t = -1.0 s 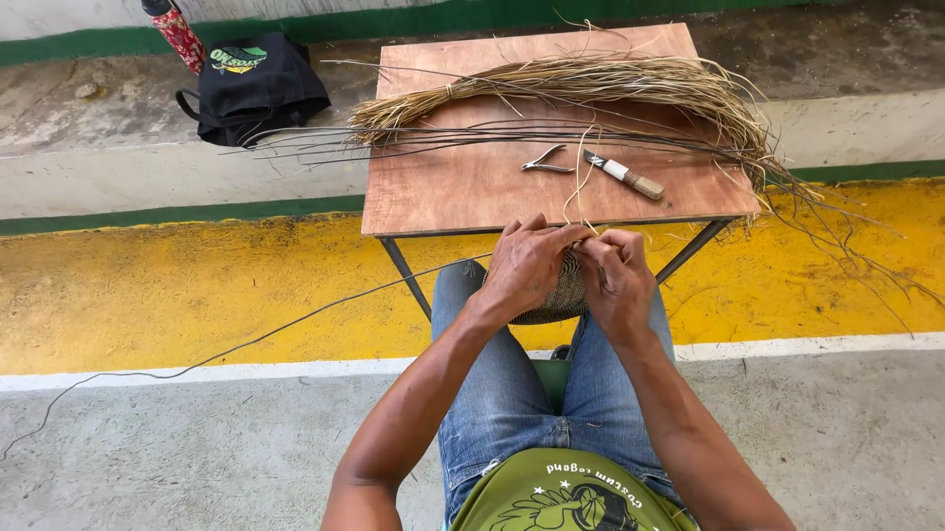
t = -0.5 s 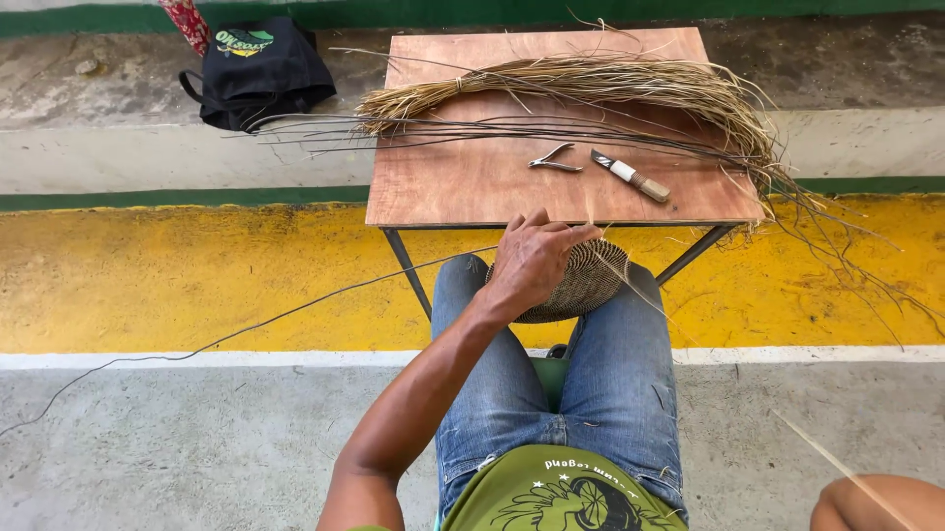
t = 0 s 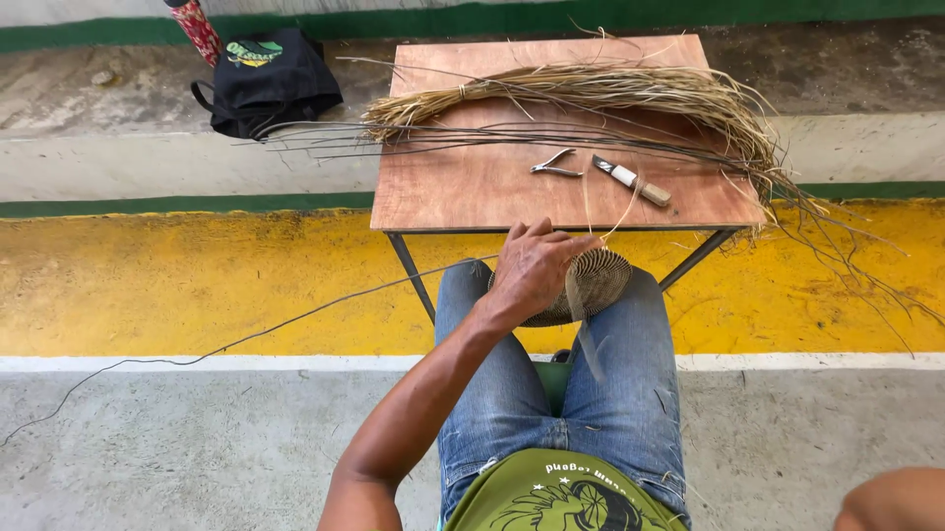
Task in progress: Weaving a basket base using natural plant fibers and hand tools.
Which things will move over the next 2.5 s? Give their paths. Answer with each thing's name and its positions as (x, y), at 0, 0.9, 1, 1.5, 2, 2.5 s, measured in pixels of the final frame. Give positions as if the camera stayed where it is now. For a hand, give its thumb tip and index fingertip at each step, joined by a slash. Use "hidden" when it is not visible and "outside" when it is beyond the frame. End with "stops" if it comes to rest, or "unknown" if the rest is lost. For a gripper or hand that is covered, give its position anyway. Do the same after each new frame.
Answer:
pale fiber weaving strand: (585, 327) (727, 361) (727, 363) (726, 362) (718, 368) (719, 370)
left hand: (572, 259)/(600, 239) (580, 264)/(582, 241) (580, 263)/(582, 241) (580, 265)/(581, 250) (588, 270)/(580, 257) (590, 271)/(581, 260)
right hand: (874, 305)/(830, 297) (590, 242)/(588, 241) stops

